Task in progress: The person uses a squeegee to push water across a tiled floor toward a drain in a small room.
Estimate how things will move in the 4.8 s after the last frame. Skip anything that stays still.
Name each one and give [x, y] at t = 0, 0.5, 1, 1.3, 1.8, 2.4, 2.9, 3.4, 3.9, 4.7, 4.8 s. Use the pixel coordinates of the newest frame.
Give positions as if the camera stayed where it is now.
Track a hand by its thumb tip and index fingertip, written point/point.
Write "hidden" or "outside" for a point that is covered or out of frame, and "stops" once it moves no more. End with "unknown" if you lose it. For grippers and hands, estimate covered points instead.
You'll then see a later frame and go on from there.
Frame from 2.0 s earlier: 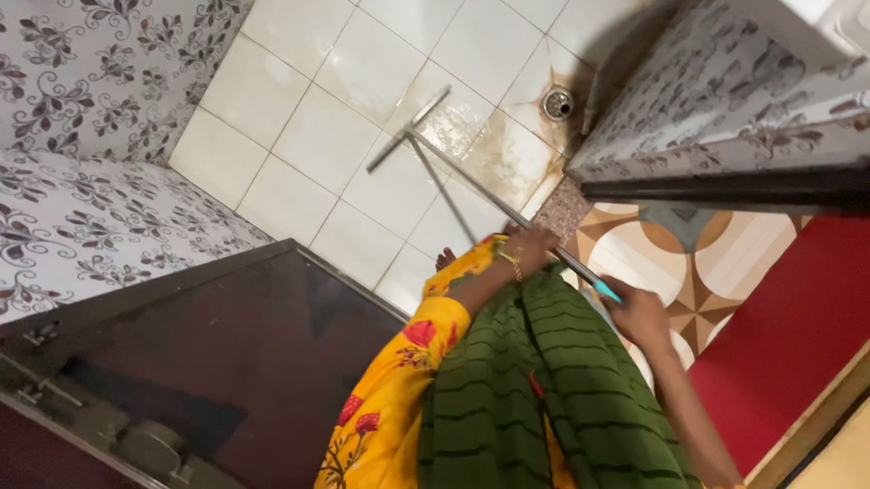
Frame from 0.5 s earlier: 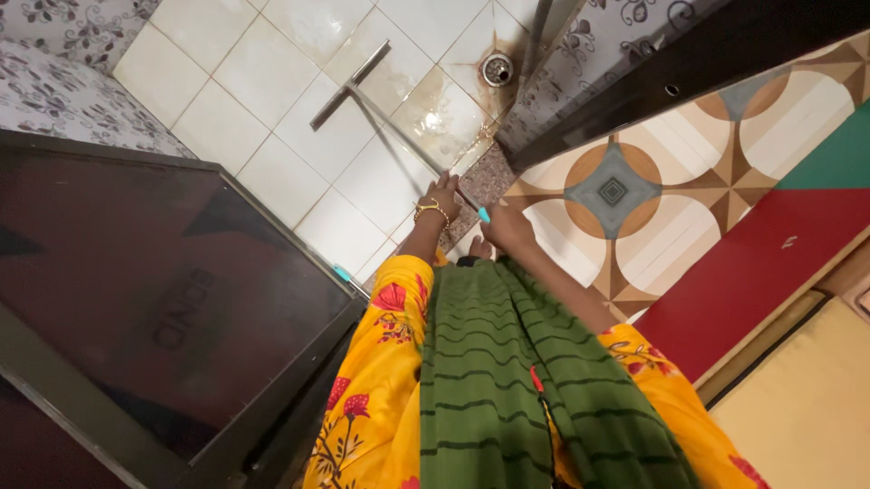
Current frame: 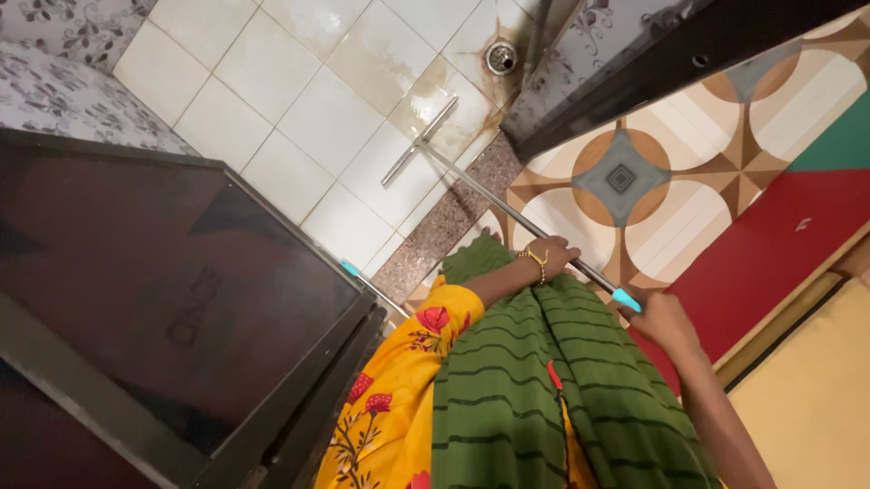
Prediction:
long-handled metal floor squeegee: [489, 196] [416, 139] [441, 219] [489, 213] [519, 193] [507, 194] [504, 177] [405, 115] [367, 48] outside outside
left hand: [571, 274]/[570, 253] [478, 220]/[476, 199] [528, 280]/[527, 267] [581, 280]/[579, 276] [586, 277]/[591, 266] [588, 284]/[593, 279] [591, 254]/[592, 246] [485, 162]/[492, 156] [455, 110]/[441, 81] [337, 6]/outside outside
right hand: [617, 306]/[618, 289] [492, 253]/[494, 238] [570, 317]/[570, 294] [625, 325]/[634, 311] [620, 322]/[630, 304] [621, 325]/[629, 311] [624, 286]/[632, 272] [513, 175]/[518, 158] [464, 126]/[458, 102] [322, 15]/[323, 15] outside

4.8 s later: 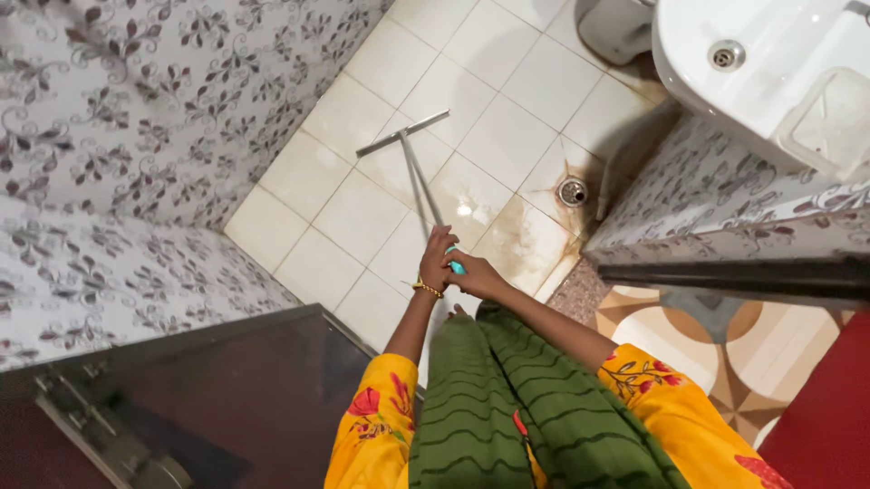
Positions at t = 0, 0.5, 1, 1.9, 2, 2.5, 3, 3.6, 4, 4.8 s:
long-handled metal floor squeegee: [424, 186] [467, 223] [474, 168] [464, 159] [452, 136] [470, 97] [483, 22] outside [450, 6] [471, 22]
left hand: [461, 259]/[459, 242] [522, 313]/[513, 288] [512, 255]/[509, 243] [503, 254]/[510, 243] [487, 229]/[495, 218] [508, 195]/[520, 176] [478, 118]/[489, 106] [479, 68]/[485, 55] [500, 70]/[502, 52] [526, 92]/[535, 70]
right hand: [449, 275]/[449, 266] [501, 314]/[508, 294] [503, 273]/[503, 246] [505, 269]/[507, 243] [486, 245]/[487, 222] [503, 187]/[509, 167] [462, 120]/[477, 99] [501, 76]/[498, 64] [516, 63]/[506, 52] [527, 69]/[529, 53]

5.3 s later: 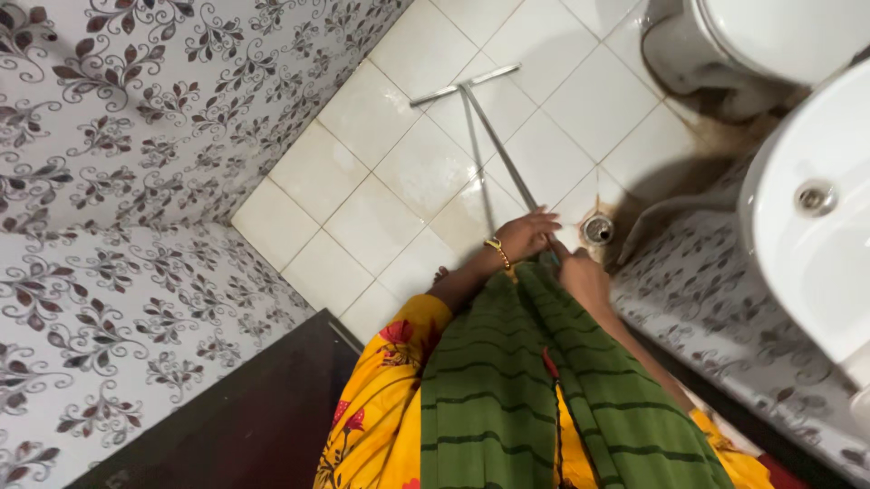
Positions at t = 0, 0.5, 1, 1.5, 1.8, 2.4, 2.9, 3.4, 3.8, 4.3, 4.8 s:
long-handled metal floor squeegee: [500, 149] [528, 118] [546, 122] [508, 63] [546, 112] [501, 20] [560, 124] [505, 61] [539, 128] [532, 134] [508, 123]
left hand: [541, 243]/[558, 225] [590, 205]/[588, 173] [614, 211]/[611, 181] [565, 168]/[560, 145] [605, 220]/[612, 201] [542, 119]/[546, 99] [614, 227]/[618, 209] [528, 170]/[541, 146] [584, 231]/[584, 208] [579, 229]/[581, 205] [556, 224]/[561, 200]
right hand: [552, 267]/[551, 235] [610, 213]/[597, 182] [623, 219]/[622, 195] [565, 170]/[567, 142] [614, 217]/[623, 191] [543, 126]/[549, 102] [623, 238]/[630, 209] [533, 184]/[538, 151] [596, 242]/[592, 208] [588, 242]/[588, 212] [563, 240]/[562, 207]

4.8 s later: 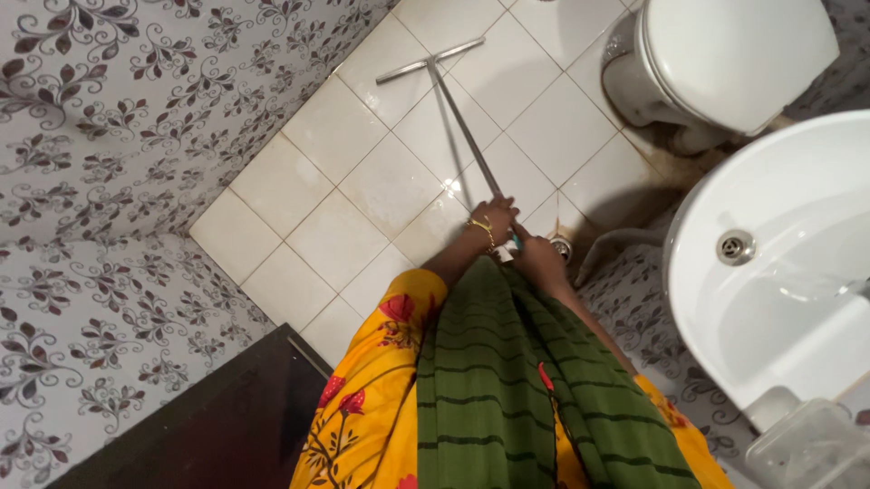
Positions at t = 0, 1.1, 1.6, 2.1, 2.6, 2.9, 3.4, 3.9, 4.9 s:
long-handled metal floor squeegee: [466, 133] [425, 131] [444, 216] [384, 141] [460, 240] [466, 191] [480, 161] [531, 204] [531, 250]
left hand: [510, 237]/[516, 213] [464, 240]/[469, 212] [505, 322]/[503, 293] [438, 230]/[442, 207] [510, 345]/[510, 334] [502, 308]/[504, 300] [518, 266]/[522, 256] [548, 317]/[556, 311] [550, 372]/[552, 355]
right hand: [510, 255]/[512, 222] [461, 257]/[465, 221] [516, 344]/[511, 305] [436, 258]/[432, 222] [523, 384]/[531, 355] [499, 333]/[519, 316] [516, 290]/[525, 268] [551, 344]/[567, 325] [552, 390]/[569, 367]

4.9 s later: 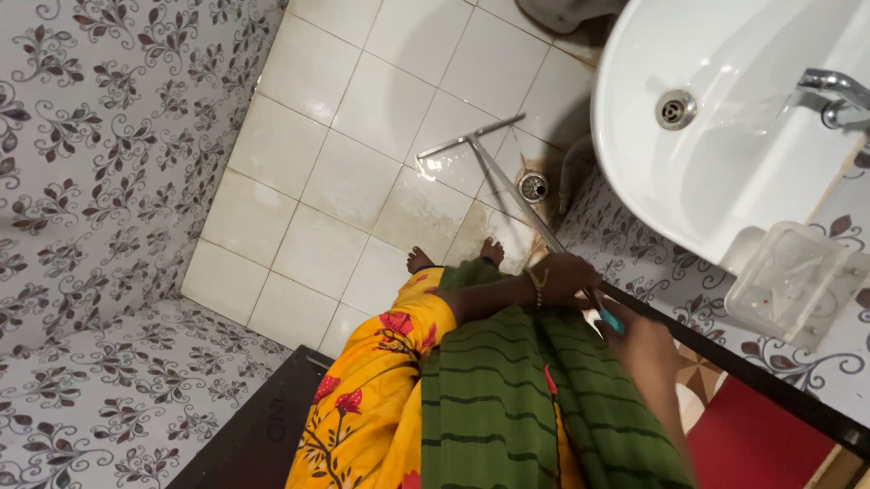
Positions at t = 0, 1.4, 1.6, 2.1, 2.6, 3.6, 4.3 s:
long-handled metal floor squeegee: [521, 202] [443, 119] [448, 148] [482, 205] [397, 166] [456, 97] [447, 159]
left hand: [590, 306]/[585, 289] [503, 201]/[499, 171] [516, 230]/[510, 205] [576, 253]/[566, 235] [493, 215]/[480, 189] [472, 208]/[483, 177] [483, 253]/[491, 236]
right hand: [599, 323]/[605, 295] [514, 224]/[501, 186] [527, 258]/[515, 220] [598, 273]/[578, 241] [503, 231]/[486, 205] [457, 207]/[471, 186] [449, 265]/[458, 264]

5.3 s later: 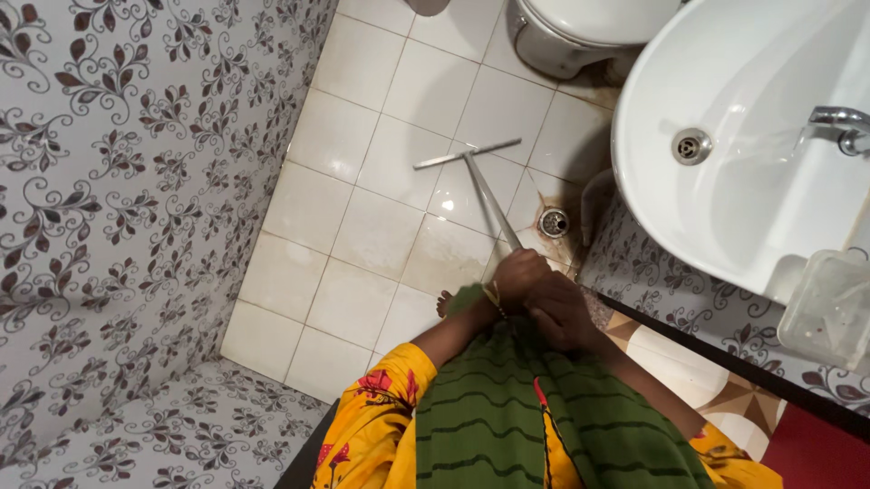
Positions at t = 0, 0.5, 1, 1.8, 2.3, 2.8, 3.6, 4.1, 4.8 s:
long-handled metal floor squeegee: [496, 209] [469, 150] [489, 210] [503, 231] [455, 201] [497, 213] [450, 195] [499, 227] [486, 221]
left hand: [547, 283]/[544, 274] [500, 249]/[508, 229] [554, 281]/[558, 268] [579, 275]/[577, 257] [524, 247]/[524, 225] [590, 255]/[591, 231] [528, 259]/[527, 231] [580, 271]/[587, 240] [572, 261]/[572, 236]
right hand: [534, 312]/[531, 307] [489, 261]/[487, 239] [547, 299]/[539, 274] [594, 293]/[580, 274] [534, 263]/[519, 247] [595, 263]/[581, 239] [536, 275]/[521, 253] [594, 283]/[588, 257] [590, 277]/[572, 248]

